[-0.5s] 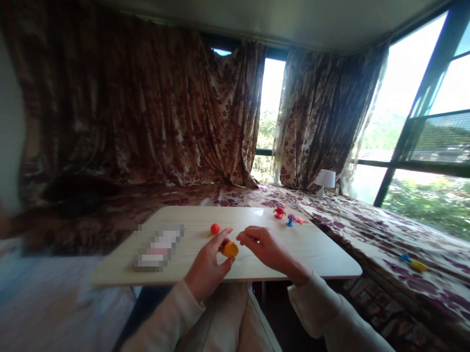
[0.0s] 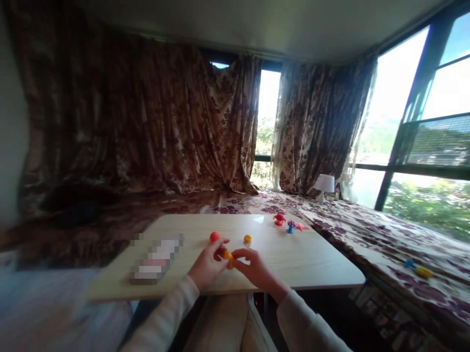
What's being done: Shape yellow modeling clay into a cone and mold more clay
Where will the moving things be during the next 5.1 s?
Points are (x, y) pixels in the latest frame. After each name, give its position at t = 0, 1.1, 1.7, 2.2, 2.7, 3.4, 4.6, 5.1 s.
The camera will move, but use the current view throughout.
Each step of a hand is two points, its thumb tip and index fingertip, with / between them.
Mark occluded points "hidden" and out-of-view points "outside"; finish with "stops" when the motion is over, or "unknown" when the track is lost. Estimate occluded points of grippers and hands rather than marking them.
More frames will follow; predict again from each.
large piece of yellow modeling clay: (229, 259) (233, 267) (236, 268) (236, 269) (238, 268) (239, 271) (239, 270) (235, 264)
left hand: (229, 260)/(230, 241) (235, 272)/(233, 265) (237, 274)/(238, 267) (238, 275)/(239, 270) (239, 275)/(238, 265) (239, 274)/(238, 268) (239, 275)/(237, 268) (236, 272)/(237, 259)
right hand: (233, 260)/(229, 258) (234, 264)/(231, 263) (239, 265)/(233, 264) (239, 264)/(232, 261) (240, 265)/(235, 262) (237, 261)/(233, 262) (256, 272)/(235, 259) (239, 259)/(233, 257)

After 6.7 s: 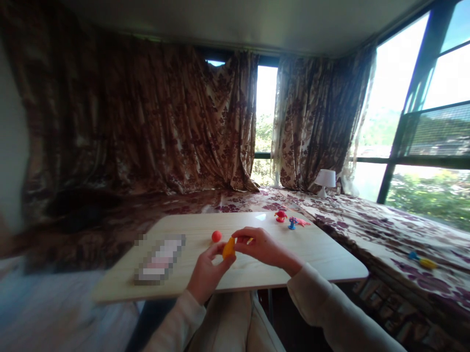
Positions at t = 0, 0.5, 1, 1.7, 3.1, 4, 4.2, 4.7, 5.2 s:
large piece of yellow modeling clay: (229, 248) (227, 251) (224, 247) (232, 259) (233, 260) (237, 263) stops
left hand: (235, 255)/(232, 246) (223, 248)/(228, 250) (221, 246)/(225, 248) (234, 266)/(234, 258) (236, 266)/(234, 264) (238, 268)/(238, 268) (238, 269)/(238, 266) stops
right hand: (234, 245)/(229, 241) (238, 240)/(231, 235) (228, 253)/(225, 245) (243, 250)/(236, 248) (234, 251)/(230, 255) (239, 256)/(233, 258) (239, 254)/(234, 260) (239, 255)/(237, 259) (238, 255)/(238, 255)

